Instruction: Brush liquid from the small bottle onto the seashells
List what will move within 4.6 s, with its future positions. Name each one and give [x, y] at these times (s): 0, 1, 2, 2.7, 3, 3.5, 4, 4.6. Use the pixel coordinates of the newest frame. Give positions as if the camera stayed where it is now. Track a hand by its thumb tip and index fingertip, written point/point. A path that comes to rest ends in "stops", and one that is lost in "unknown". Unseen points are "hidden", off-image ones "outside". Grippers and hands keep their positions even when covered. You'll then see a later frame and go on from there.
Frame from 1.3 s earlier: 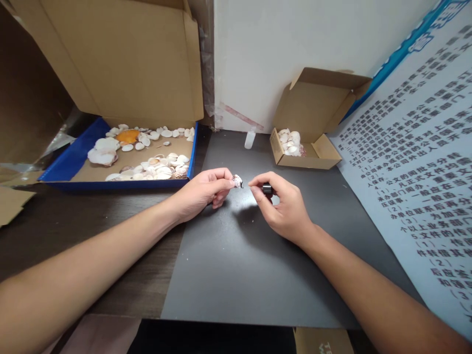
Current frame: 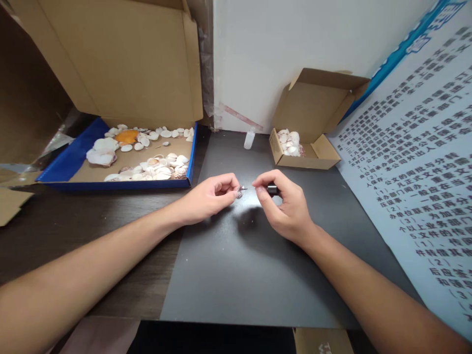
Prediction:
small white seashell: [240, 192] [236, 191] [237, 190] [237, 188] [237, 188] [236, 189] [236, 188] [234, 179]
small brush with black cap: [262, 188] [263, 188] [255, 197] [255, 196] [256, 193] [256, 195] [257, 193] [252, 189]
left hand: [245, 193]/[235, 198] [236, 188]/[231, 195] [234, 191]/[223, 193] [236, 189]/[224, 192] [235, 187]/[224, 191] [236, 187]/[223, 191] [236, 187]/[225, 191] [237, 180]/[227, 183]
right hand: [260, 189]/[255, 188] [261, 187]/[255, 189] [253, 199]/[245, 200] [253, 198]/[244, 198] [254, 195]/[246, 195] [254, 195]/[246, 196] [255, 195]/[246, 196] [254, 192]/[246, 189]

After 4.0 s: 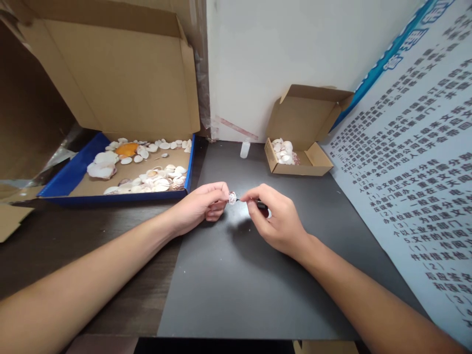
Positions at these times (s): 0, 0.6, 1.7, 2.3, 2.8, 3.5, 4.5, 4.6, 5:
left hand: [233, 197]/[221, 200] [233, 190]/[224, 193] [235, 195]/[228, 198] [236, 194]/[226, 196] [237, 196]/[227, 197] [237, 196]/[228, 197] [240, 200]/[231, 202] stops
right hand: [251, 204]/[242, 205] [249, 201]/[242, 198] [245, 201]/[249, 207] [245, 201]/[249, 209] [248, 201]/[251, 207] [246, 201]/[248, 209] [248, 200]/[251, 207] stops

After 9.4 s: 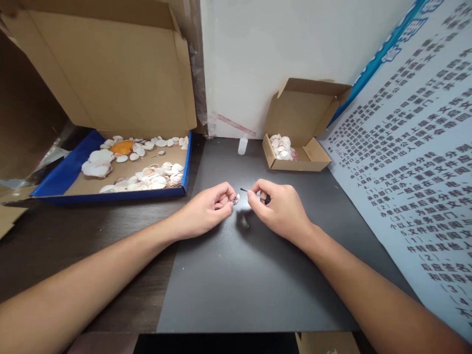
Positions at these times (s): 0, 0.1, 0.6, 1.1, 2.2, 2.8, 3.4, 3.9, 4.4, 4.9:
small brush with black cap: [255, 195] [252, 202] [249, 203] [252, 197] [249, 206] [252, 201] stops
left hand: [235, 206]/[233, 206] [235, 205]/[232, 205] [233, 199]/[229, 200] [235, 195]/[229, 200] [232, 191]/[228, 198] stops
right hand: [248, 198]/[252, 205] [247, 201]/[250, 207] [244, 204]/[246, 209] [248, 199]/[250, 204] [243, 207]/[245, 211] [245, 203]/[247, 207] stops

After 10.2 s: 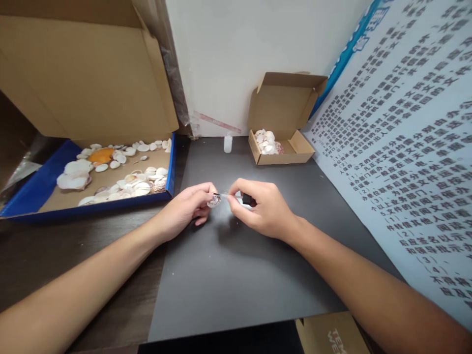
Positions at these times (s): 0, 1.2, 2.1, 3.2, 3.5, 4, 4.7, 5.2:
small white seashell: [214, 201] [216, 194] [216, 195] [214, 190] [213, 191] [215, 192] [217, 196] [219, 197]
left hand: [217, 197]/[210, 203] [216, 193]/[206, 199] [214, 194]/[205, 199] [217, 193]/[212, 194] [219, 193]/[213, 195] [218, 194]/[213, 196] [223, 199]/[215, 201] [224, 200]/[218, 204]

